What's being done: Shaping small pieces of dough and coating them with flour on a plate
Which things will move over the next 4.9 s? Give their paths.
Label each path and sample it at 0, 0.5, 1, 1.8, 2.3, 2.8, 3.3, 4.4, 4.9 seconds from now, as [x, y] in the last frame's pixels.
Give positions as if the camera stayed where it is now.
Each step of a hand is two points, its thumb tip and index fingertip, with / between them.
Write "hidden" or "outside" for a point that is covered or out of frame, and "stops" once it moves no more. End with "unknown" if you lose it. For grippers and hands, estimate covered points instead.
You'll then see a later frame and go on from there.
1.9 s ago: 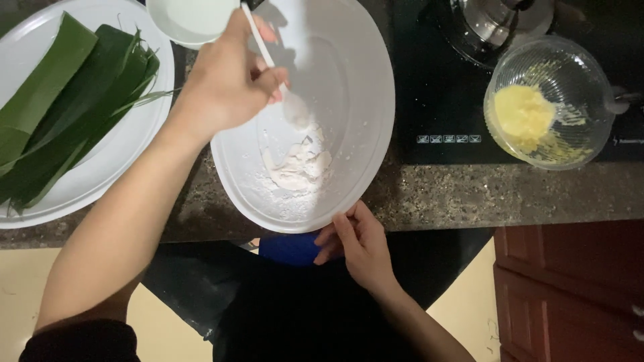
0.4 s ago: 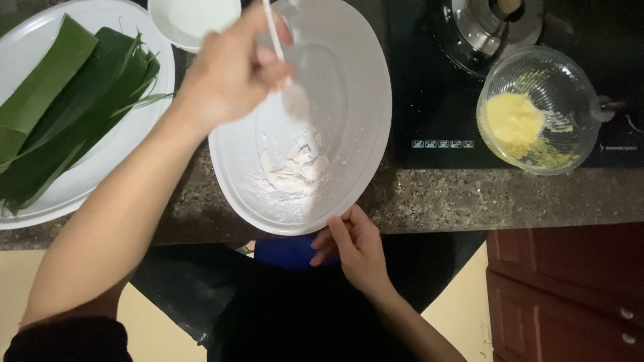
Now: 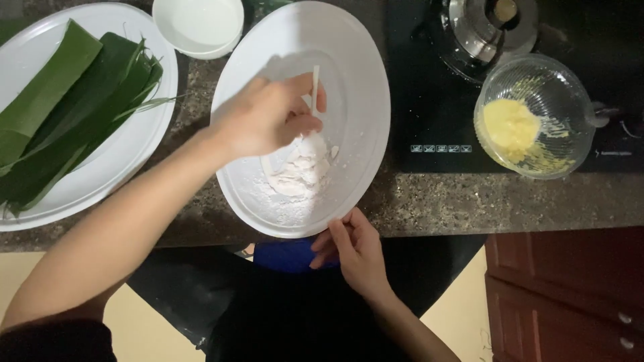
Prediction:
white plastic spoon: [314, 113] [336, 119] [332, 122] [331, 135] [329, 127] [318, 146] [302, 161] [294, 155] [308, 175]
floury white dough lump: [300, 173] [300, 173] [300, 173] [298, 178] [299, 177] [300, 180] [297, 178] [298, 180] [303, 189]
left hand: [324, 124]/[317, 123] [341, 126]/[339, 121] [337, 131]/[331, 123] [339, 146]/[333, 141] [337, 139]/[326, 131] [327, 156]/[316, 146] [294, 153]/[298, 159] [283, 149]/[289, 152] [311, 174]/[308, 178]

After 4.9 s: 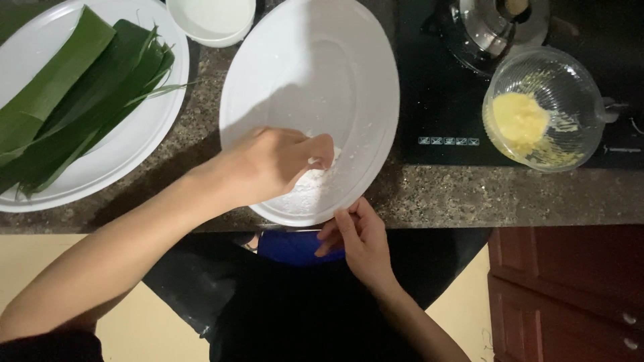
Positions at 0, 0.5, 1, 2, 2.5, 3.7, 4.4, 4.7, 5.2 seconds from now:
white plastic spoon: [316, 160] [313, 145] [316, 149] [307, 146] [335, 140] [313, 157] [320, 163] [300, 144] [314, 164]
left hand: [319, 159]/[316, 164] [317, 153]/[310, 162] [317, 154]/[307, 163] [306, 142]/[314, 146] [332, 139]/[326, 148] [284, 169]/[309, 173] [306, 176]/[313, 182] [312, 151]/[312, 154] [325, 169]/[302, 169]

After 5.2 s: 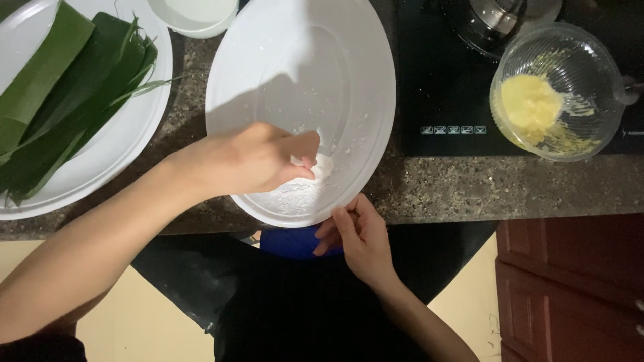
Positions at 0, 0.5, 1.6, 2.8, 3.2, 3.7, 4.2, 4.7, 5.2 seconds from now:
white plastic spoon: [306, 162] [302, 148] outside [255, 128] [255, 129] [263, 137] [250, 127] [246, 79] [267, 76]
floury white dough lump: [307, 171] [304, 172] [294, 169] stops
left hand: [318, 167]/[293, 167] [320, 165]/[294, 159] outside [271, 127]/[251, 118] [267, 126]/[248, 117] [270, 131]/[254, 129] [261, 127]/[246, 122] [243, 71]/[235, 61] [268, 180]/[269, 128]
right hand: [338, 208]/[331, 216] [338, 210]/[332, 216] [333, 211]/[329, 219] [291, 214]/[298, 162] [284, 223]/[295, 165] [296, 207]/[305, 159] [302, 191]/[310, 167] [337, 173]/[337, 173] [315, 221]/[335, 191]

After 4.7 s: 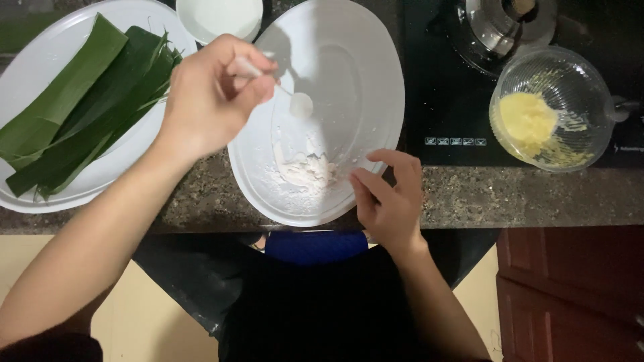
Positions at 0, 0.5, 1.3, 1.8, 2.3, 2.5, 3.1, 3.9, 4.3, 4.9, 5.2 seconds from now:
white plastic spoon: [277, 85] [296, 83] stops
floury white dough lump: [306, 172] [306, 172] [306, 172] [306, 172] [324, 176] [323, 176] [321, 173] [318, 169] stops
left hand: [272, 80]/[267, 70] [287, 180]/[289, 132] [295, 183]/[290, 156] [286, 177]/[283, 181] [321, 179]/[328, 179] [327, 196]/[328, 180] [344, 197]/[337, 184] outside outside outside outside
right hand: [352, 174]/[352, 174] [329, 218]/[349, 191] [336, 212]/[347, 189] [333, 213]/[349, 196] [336, 215]/[353, 196] [338, 217]/[352, 197] [334, 221]/[351, 200] [341, 223]/[357, 200] [343, 216]/[360, 197] [342, 219]/[364, 199] [343, 223]/[364, 201]

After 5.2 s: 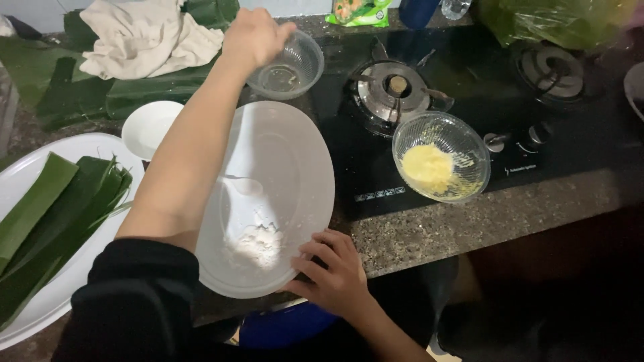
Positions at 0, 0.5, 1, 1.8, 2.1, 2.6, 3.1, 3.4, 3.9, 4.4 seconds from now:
left hand: [270, 37]/[266, 49] [282, 23]/[258, 47] [265, 170]/[236, 196] [276, 247]/[275, 249] [274, 250]/[275, 252] [271, 247]/[269, 251] [242, 241]/[254, 242] [238, 239]/[248, 241] [228, 246]/[245, 241] [249, 266]/[255, 224]
right hand: [279, 289]/[295, 264] [277, 289]/[295, 266] [277, 283]/[292, 262] [278, 274]/[290, 260] [280, 278]/[290, 262] [282, 272]/[293, 266] stops

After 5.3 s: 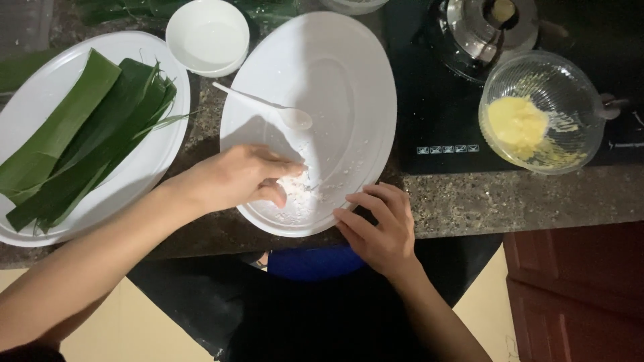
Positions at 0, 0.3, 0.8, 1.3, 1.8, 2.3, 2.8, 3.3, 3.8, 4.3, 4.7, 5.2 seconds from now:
floury white dough lump: [293, 184] [295, 182] [299, 181] [301, 174] [306, 178] [303, 179] [303, 152] [310, 157] [312, 156] [308, 154] [313, 161] [304, 156]
left hand: [290, 200]/[307, 171] [292, 192]/[304, 171] [291, 191]/[299, 171] [314, 188]/[312, 168] [312, 187]/[317, 172] [306, 189]/[307, 169] [312, 162]/[306, 142] [313, 166]/[312, 157] [310, 174]/[311, 161] [317, 177]/[312, 142] [318, 167]/[322, 154] [304, 176]/[307, 140]

